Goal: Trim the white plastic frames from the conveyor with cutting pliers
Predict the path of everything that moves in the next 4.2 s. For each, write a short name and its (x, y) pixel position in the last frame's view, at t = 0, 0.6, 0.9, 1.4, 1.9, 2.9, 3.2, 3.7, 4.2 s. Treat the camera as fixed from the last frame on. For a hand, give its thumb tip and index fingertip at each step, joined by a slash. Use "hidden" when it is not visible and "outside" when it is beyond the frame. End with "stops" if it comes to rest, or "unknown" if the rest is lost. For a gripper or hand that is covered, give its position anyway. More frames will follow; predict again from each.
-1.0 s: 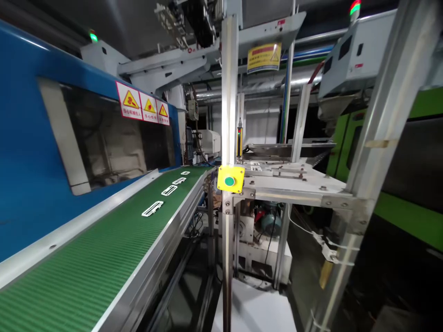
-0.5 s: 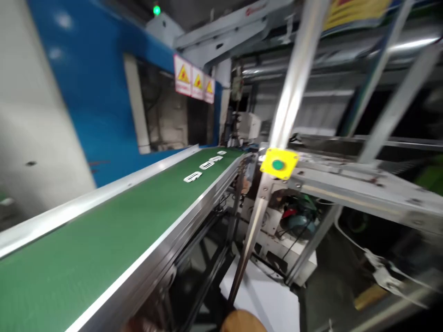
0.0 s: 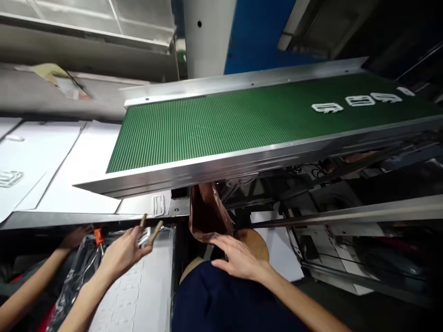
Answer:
white plastic frame: (144, 237) (193, 266) (188, 265) (210, 259) (213, 260) (215, 260) (217, 262) (220, 268) (224, 290)
cutting pliers with tan handles: (147, 233) (213, 269) (236, 247) (227, 240) (230, 241) (230, 243) (231, 245) (231, 249) (230, 264)
left hand: (154, 244)/(152, 234) (202, 272)/(203, 260) (182, 244)/(200, 241) (199, 243)/(214, 236) (201, 244)/(216, 236) (202, 243)/(216, 237) (199, 243)/(207, 240) (210, 252)/(205, 258) (220, 265)/(218, 276)
right hand: (214, 265)/(209, 240) (226, 283)/(219, 259) (236, 268)/(230, 256) (219, 257)/(223, 257) (224, 250)/(227, 256) (223, 261)/(227, 259) (224, 265)/(229, 256) (226, 270)/(231, 262) (228, 290)/(226, 276)

